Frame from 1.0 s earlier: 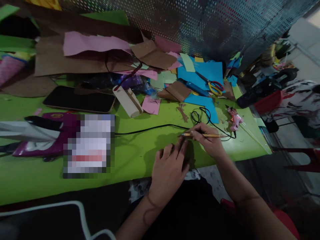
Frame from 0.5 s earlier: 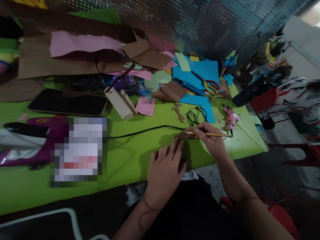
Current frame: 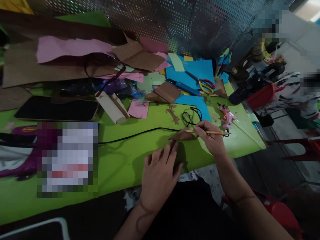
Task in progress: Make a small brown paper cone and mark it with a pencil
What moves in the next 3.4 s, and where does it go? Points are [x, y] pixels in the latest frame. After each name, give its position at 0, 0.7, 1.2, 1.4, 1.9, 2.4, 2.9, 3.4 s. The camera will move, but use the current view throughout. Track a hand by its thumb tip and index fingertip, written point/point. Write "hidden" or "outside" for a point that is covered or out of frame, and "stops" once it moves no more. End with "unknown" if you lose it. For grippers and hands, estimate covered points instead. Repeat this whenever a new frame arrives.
yellow wooden pencil: [207, 132] [226, 128] [226, 128] [225, 134] [219, 140] [218, 138] [218, 135] [217, 138]
left hand: [177, 160]/[177, 143] [178, 161]/[177, 144] [173, 155]/[174, 147] [170, 151]/[170, 146] [169, 145]/[166, 146] [167, 146]/[166, 145] [169, 146]/[166, 141] [171, 149]/[168, 142]
right hand: [194, 128]/[194, 132] [210, 121]/[207, 126] [223, 120]/[216, 129] [226, 122]/[217, 137] [217, 127]/[211, 142] [218, 126]/[212, 140] [216, 126]/[211, 138] [216, 128]/[213, 141]

